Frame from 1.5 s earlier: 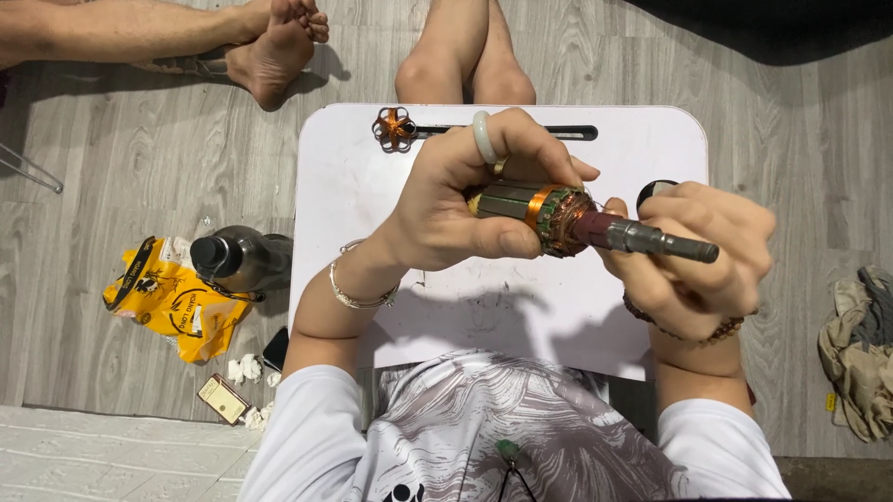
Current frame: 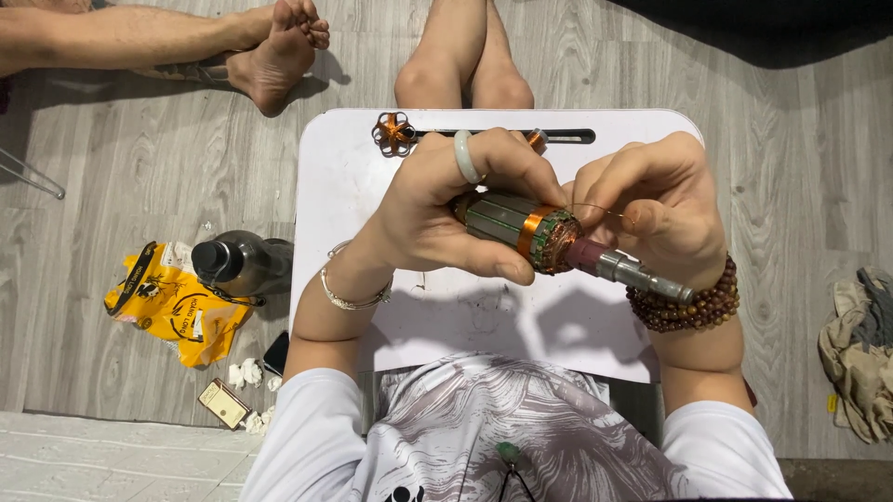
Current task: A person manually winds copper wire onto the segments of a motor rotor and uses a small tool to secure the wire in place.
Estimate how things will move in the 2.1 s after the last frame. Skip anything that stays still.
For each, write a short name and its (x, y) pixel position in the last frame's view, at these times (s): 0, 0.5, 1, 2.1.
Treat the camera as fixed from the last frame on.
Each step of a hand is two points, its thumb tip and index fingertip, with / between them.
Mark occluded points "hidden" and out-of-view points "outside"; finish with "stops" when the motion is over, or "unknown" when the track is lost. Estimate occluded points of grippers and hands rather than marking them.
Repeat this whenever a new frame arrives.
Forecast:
large motor rotor with steel shaft: (550, 240) (558, 253) (547, 253) (543, 292)
thin copper wire strand: (597, 209) (583, 210) (574, 215) (561, 235)
left hand: (531, 292)/(549, 199) (539, 304)/(556, 211) (519, 303)/(548, 211) (531, 331)/(537, 271)
right hand: (637, 225)/(601, 214) (620, 214)/(602, 201) (612, 228)/(593, 205) (584, 237)/(576, 196)

